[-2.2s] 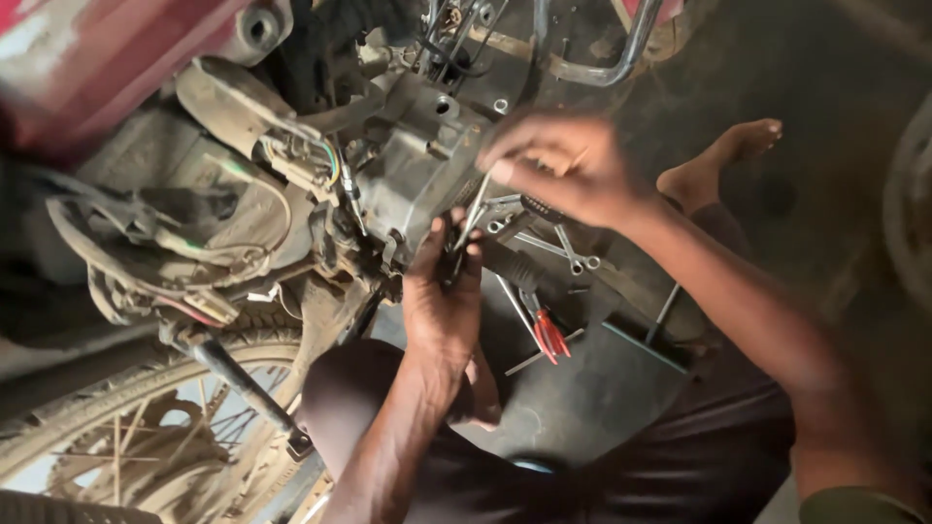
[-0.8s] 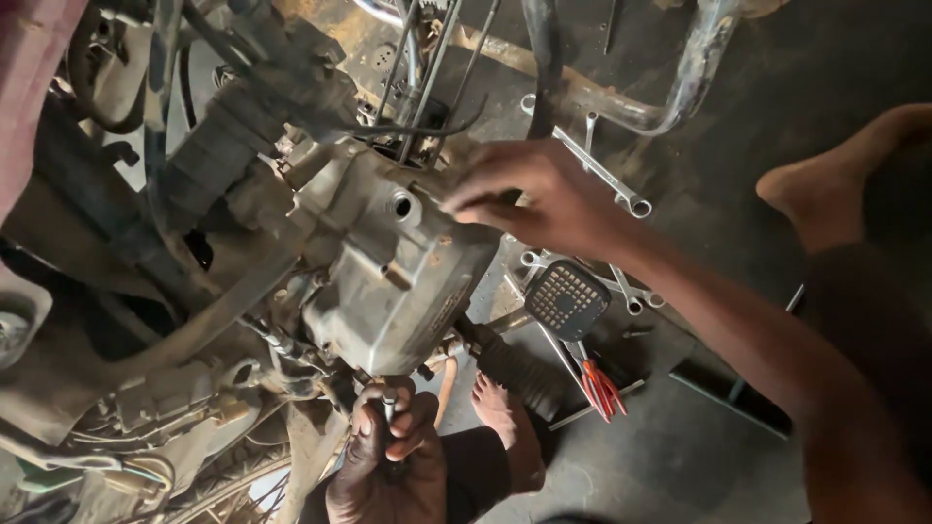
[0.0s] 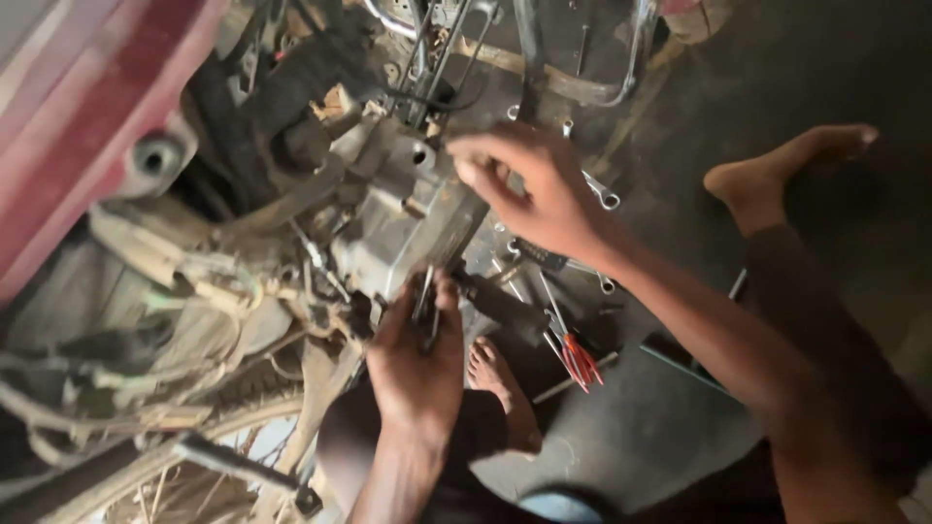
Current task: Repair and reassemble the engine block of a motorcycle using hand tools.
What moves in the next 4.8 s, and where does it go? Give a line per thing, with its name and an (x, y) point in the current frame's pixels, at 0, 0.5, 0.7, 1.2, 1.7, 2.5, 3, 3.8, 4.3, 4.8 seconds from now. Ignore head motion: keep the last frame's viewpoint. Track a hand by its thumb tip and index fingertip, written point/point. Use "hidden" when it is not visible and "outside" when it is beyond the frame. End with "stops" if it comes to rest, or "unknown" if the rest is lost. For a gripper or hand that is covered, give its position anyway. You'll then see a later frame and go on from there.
bunch of steel bolts: (425, 303) (437, 342) (440, 349) (443, 345) (405, 345) (413, 337) (403, 332) (387, 318) (383, 322) (372, 332)
steel bolt: hidden hidden hidden hidden (439, 195) (401, 211) (400, 208) (390, 208) stops
left hand: (401, 292)/(421, 271) (390, 326)/(410, 302) (396, 335)/(415, 309) (409, 328)/(427, 308) (388, 324)/(387, 302) (394, 316)/(393, 297) (385, 314)/(387, 295) (361, 300)/(369, 284) (330, 307)/(366, 279) (300, 332)/(346, 292)
right hand: (466, 167)/(452, 147) (455, 348)/(414, 334) (460, 344)/(414, 332) (447, 339)/(417, 331) (441, 253)/(436, 238) (387, 261)/(376, 242) (367, 266)/(365, 237) (366, 246)/(348, 230) (378, 365)/(338, 359) (354, 342)/(338, 320)

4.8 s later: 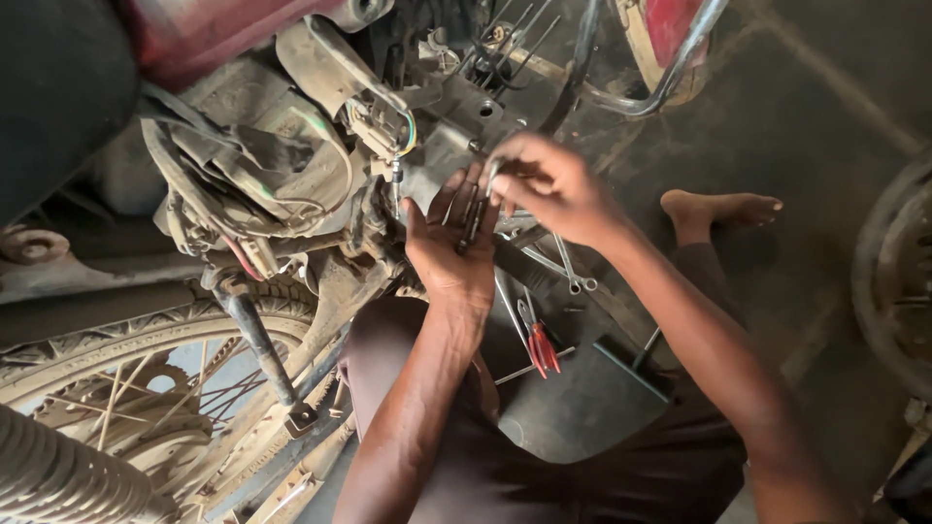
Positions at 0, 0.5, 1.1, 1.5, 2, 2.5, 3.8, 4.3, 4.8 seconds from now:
bunch of steel bolts: (469, 217) (470, 218) (462, 218) (442, 233) (389, 254) (374, 245) (380, 237) stops
steel bolt: (491, 179) (485, 180) (470, 184) (450, 176) (395, 206) (392, 199) hidden hidden hidden
left hand: (405, 204)/(459, 177) (391, 209)/(455, 172) (386, 213)/(445, 175) (366, 231)/(417, 195) (363, 231)/(369, 227) (346, 228)/(350, 219) (352, 219)/(360, 207) (354, 222)/(363, 204) (355, 220)/(367, 204)
right hand: (496, 192)/(489, 171) (500, 180)/(483, 159) (494, 185)/(479, 171) (475, 187)/(465, 170) (412, 219)/(403, 202) (415, 213)/(397, 202) (398, 203)/(397, 192) (394, 215)/(400, 200) (395, 216)/(400, 203)

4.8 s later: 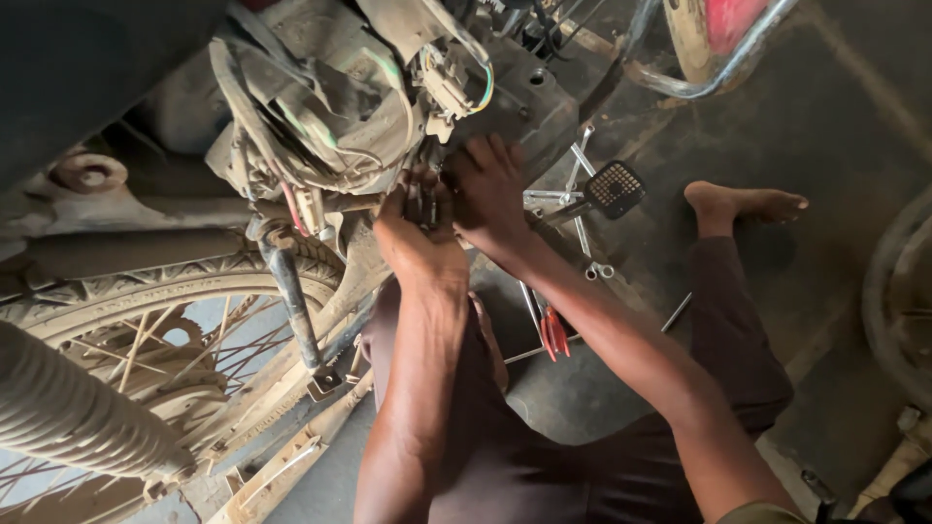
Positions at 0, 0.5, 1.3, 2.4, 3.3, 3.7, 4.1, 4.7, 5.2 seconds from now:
bunch of steel bolts: (427, 205) (432, 199) (409, 229) (522, 206) (534, 214) (516, 189) (434, 212) (415, 210) (416, 205)
steel bolt: hidden hidden hidden hidden (561, 196) (550, 191) (514, 180) (460, 169) (453, 168)
left hand: (396, 187)/(411, 172) (390, 190)/(416, 167) (375, 205)/(391, 189) (490, 158)/(559, 143) (541, 161)/(567, 155) (540, 168)/(554, 155) (410, 180)/(423, 161) (383, 188)/(399, 169) (387, 186)/(407, 162)
right hand: (440, 187)/(448, 173) (454, 186)/(462, 174) (524, 135)/(520, 142) (543, 238)/(542, 200) (575, 206)/(577, 190) (567, 212)/(568, 185) (530, 198)/(531, 180) (479, 183)/(476, 167) (467, 187)/(466, 167)

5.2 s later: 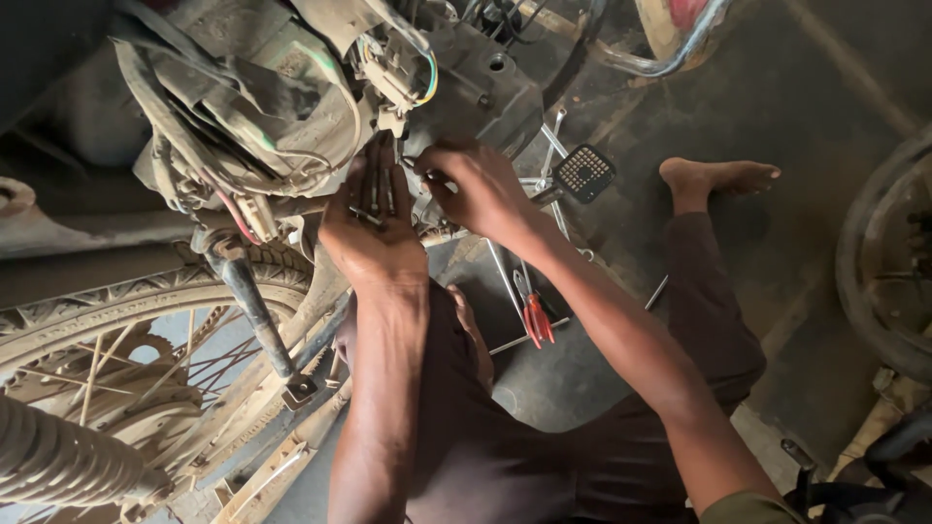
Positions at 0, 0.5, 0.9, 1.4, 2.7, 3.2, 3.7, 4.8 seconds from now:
bunch of steel bolts: (374, 204) (375, 207) (370, 209) (371, 213) (370, 214) (428, 254) (473, 284) hidden
left hand: (342, 187)/(361, 160) (342, 184)/(362, 155) (333, 184)/(355, 157) (334, 190)/(351, 162) (331, 196)/(352, 170) (445, 259)/(455, 229) (447, 286)/(451, 253) (444, 275)/(456, 247)
right hand: (427, 181)/(423, 161) (428, 183)/(419, 156) (426, 180)/(422, 174) (422, 178)/(425, 172) (403, 177)/(409, 172) (476, 278)/(461, 249) (489, 275)/(475, 259) (448, 245)/(442, 229)

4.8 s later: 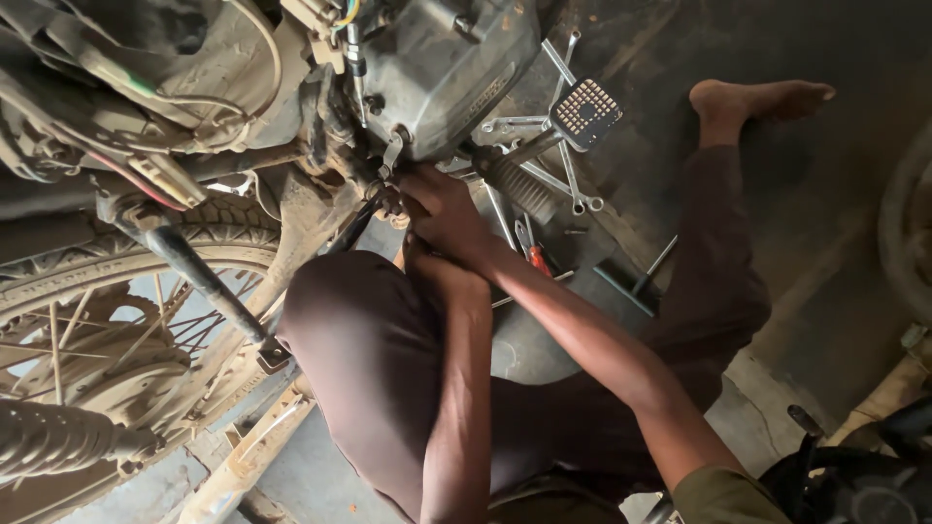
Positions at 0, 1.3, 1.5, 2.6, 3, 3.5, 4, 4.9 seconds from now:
bunch of steel bolts: hidden (431, 243) (433, 240) (442, 217) (450, 211) (456, 190) (459, 191) hidden
steel bolt: hidden hidden hidden (471, 205) (468, 187) (465, 170) (459, 163) hidden
left hand: (412, 230)/(425, 199) (408, 226)/(419, 204) (409, 227)/(421, 203) (413, 214)/(413, 188) (436, 194)/(424, 169) (446, 177)/(436, 163) (446, 171)/(442, 155) (462, 170)/(436, 147)
right hand: (405, 199)/(396, 182) (401, 161)/(421, 160) (408, 162)/(422, 151) (470, 225)/(462, 185) (495, 206)/(489, 186) (466, 167)/(456, 157) (458, 164)/(456, 149) (466, 161)/(464, 143)

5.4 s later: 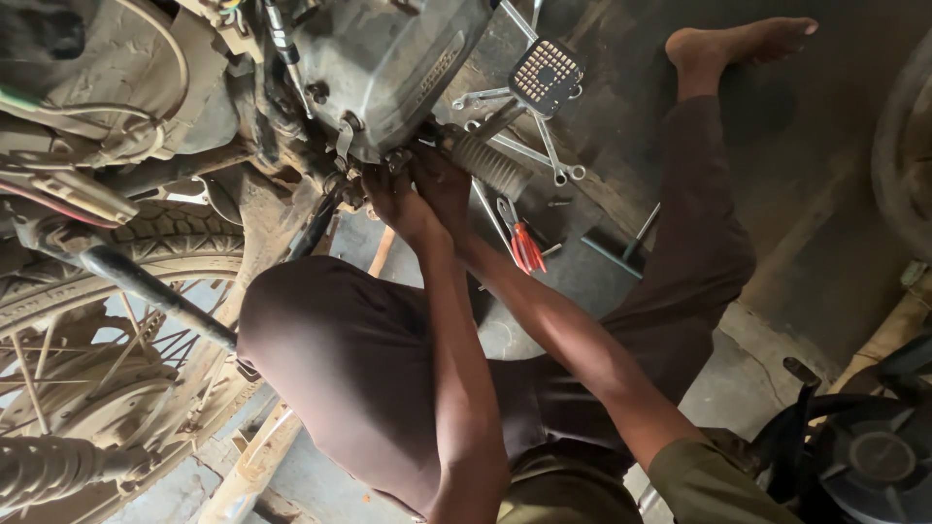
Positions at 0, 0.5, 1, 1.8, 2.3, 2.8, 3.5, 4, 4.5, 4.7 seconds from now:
left hand: (403, 169)/(380, 154) (399, 171)/(379, 154) (373, 186)/(366, 174) (444, 189)/(447, 184) (423, 172)/(407, 154) (424, 164)/(405, 141) stops
right hand: (410, 159)/(407, 142) (406, 161)/(402, 146) (389, 145)/(395, 163) (495, 222)/(483, 203) (480, 153)/(468, 138) (432, 121)/(417, 111) (424, 105)/(411, 102) (421, 103)/(413, 98) (420, 120)/(409, 98) (423, 115)/(414, 95)

